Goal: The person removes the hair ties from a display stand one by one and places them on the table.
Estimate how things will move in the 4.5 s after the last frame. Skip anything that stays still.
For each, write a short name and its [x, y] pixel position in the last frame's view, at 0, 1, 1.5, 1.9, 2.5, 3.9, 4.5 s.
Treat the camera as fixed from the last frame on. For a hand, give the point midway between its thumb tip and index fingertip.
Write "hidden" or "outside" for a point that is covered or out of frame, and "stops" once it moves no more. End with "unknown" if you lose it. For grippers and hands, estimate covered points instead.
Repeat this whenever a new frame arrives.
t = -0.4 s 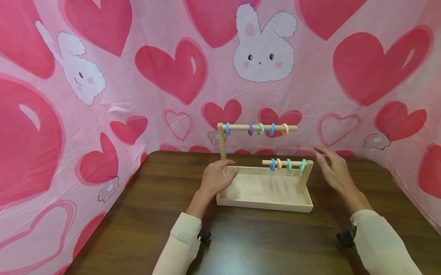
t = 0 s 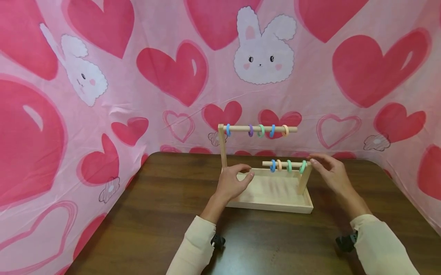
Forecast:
blue hair tie: [273, 166] [273, 166] [273, 166] [273, 165] [271, 164] [262, 162] [259, 161]
left hand: [253, 172] [271, 172] [276, 171] [275, 172] [273, 170] [264, 168] [261, 167]

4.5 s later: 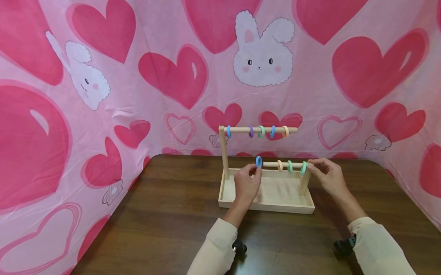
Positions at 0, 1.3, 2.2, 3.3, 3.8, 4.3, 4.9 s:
blue hair tie: [259, 162] [258, 167] [260, 170] [270, 175] [276, 180] [286, 187] [297, 197]
left hand: [261, 168] [262, 172] [263, 174] [273, 180] [278, 185] [289, 192] [298, 203]

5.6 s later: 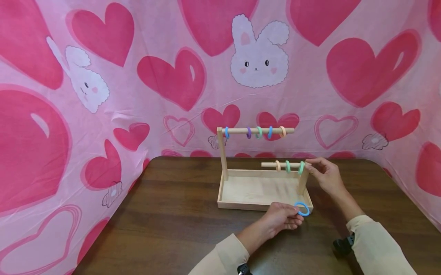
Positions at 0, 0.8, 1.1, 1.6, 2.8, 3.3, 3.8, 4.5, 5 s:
blue hair tie: [302, 209] [307, 220] [307, 221] [310, 223] [307, 224] stops
left hand: [305, 215] [310, 225] [310, 227] [313, 230] [302, 225] [285, 185] [280, 172] stops

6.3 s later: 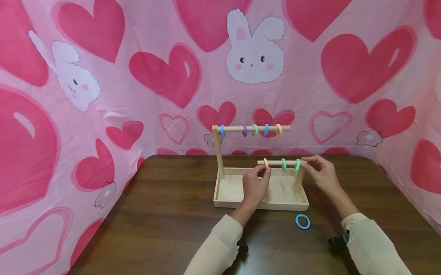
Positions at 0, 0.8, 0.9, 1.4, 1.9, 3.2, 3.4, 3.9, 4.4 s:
peach hair tie: [266, 163] [261, 164] [260, 164] [260, 165] [256, 165] [279, 189] [280, 192] [286, 200] [290, 210]
left hand: [271, 168] [265, 168] [265, 168] [265, 170] [261, 170] [281, 194] [283, 196] [288, 206] [290, 215]

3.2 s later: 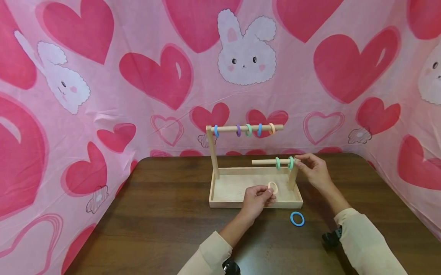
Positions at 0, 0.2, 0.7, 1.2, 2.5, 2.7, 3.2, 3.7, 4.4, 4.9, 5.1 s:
peach hair tie: [273, 188] [274, 190] [280, 198] [284, 208] [285, 217] stops
left hand: [275, 192] [277, 195] [283, 204] [285, 214] [286, 223] [285, 224] [281, 216] [284, 204] [276, 178] [279, 175] [280, 173]

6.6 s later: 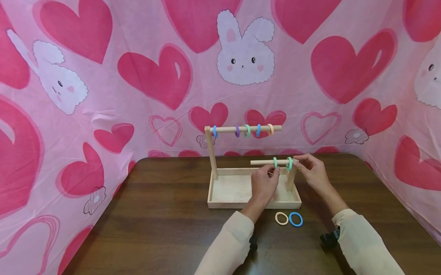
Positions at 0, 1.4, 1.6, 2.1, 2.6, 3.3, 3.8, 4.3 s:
mint green hair tie: [276, 163] [266, 164] [263, 164] [259, 163] [255, 163] [248, 162] [246, 164] [248, 170]
left hand: [280, 169] [270, 169] [268, 169] [263, 169] [259, 168] [253, 169] [251, 170] [252, 175]

